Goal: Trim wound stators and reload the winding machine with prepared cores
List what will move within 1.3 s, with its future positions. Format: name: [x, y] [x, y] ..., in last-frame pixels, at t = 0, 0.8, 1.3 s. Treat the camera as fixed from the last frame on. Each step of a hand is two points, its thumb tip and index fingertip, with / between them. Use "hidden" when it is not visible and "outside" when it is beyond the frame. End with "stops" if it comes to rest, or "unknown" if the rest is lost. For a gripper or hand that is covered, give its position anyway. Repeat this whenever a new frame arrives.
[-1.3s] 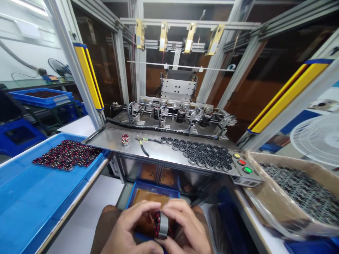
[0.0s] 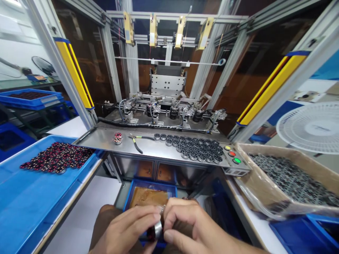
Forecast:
red-wire wound stator: [155, 229] [124, 228] [89, 205]
left hand: [154, 234]/[163, 217] [126, 242]/[129, 217] [94, 209]/[89, 194]
right hand: [166, 231]/[169, 238] [140, 226]/[142, 232] [134, 143]/[135, 135]

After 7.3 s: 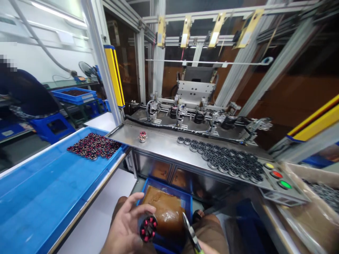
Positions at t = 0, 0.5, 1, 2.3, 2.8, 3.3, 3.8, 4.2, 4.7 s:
red-wire wound stator: [148, 228] [146, 228] [80, 203] hidden hidden hidden hidden hidden hidden
copper-wire wound stator: [142, 138] [142, 138] [142, 138] [142, 138] [131, 143] [167, 216] [173, 227] [173, 223] [174, 233]
left hand: [144, 241]/[142, 197] [140, 239]/[145, 196] [86, 205]/[84, 183] [145, 136]/[144, 132] [136, 145]/[129, 133] [161, 225]/[149, 198] [169, 234]/[163, 205] [169, 234]/[164, 201] [177, 253]/[167, 206]

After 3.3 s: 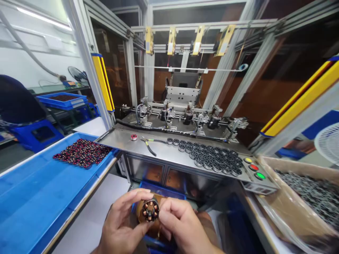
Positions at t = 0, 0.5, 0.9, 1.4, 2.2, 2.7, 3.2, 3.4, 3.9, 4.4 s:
copper-wire wound stator: [150, 210] [155, 219] [156, 216] [157, 225] [162, 227] [159, 229] [155, 234] [153, 229] stops
left hand: [147, 220]/[133, 195] [154, 228]/[146, 200] [153, 227]/[148, 197] [160, 243]/[151, 202] [164, 239]/[164, 215] [161, 233]/[165, 215] [155, 238]/[160, 221] [157, 234]/[155, 216] [157, 238]/[160, 215] [160, 244]/[159, 215]
right hand: [161, 214]/[167, 228] outside [177, 227]/[167, 236] [167, 243]/outside [171, 234]/[174, 240] [173, 225]/[171, 231] [170, 221]/[168, 227] [169, 224]/[167, 224] [169, 231]/[168, 235] [173, 234]/[169, 230]

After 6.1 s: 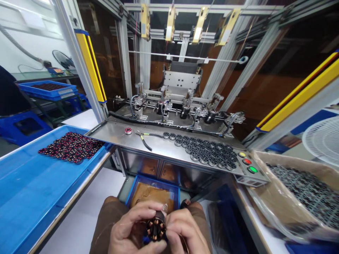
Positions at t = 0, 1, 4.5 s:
copper-wire wound stator: [156, 228] [157, 224] [150, 219]
left hand: [162, 243]/[152, 215] [132, 243]/[138, 220] [143, 235]/[151, 209]
right hand: [166, 232]/[164, 233] [171, 223]/[168, 232] [171, 218]/[162, 227]

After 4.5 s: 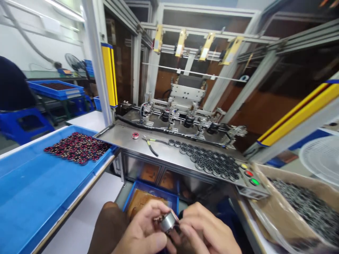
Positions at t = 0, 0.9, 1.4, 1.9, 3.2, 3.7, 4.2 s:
copper-wire wound stator: [168, 223] [170, 230] [162, 213] [173, 225] [179, 235] [169, 235] hidden
left hand: [164, 238]/[167, 214] [167, 250]/[171, 224] [161, 230]/[158, 204] outside/[157, 189] [175, 244]/[189, 225] [169, 243]/[180, 230] unknown
right hand: [187, 224]/[180, 232] [186, 225]/[181, 233] [170, 227]/[167, 243] [179, 245]/[166, 221] [190, 242]/[190, 249] [199, 253]/[188, 238] [165, 183]/[164, 181]

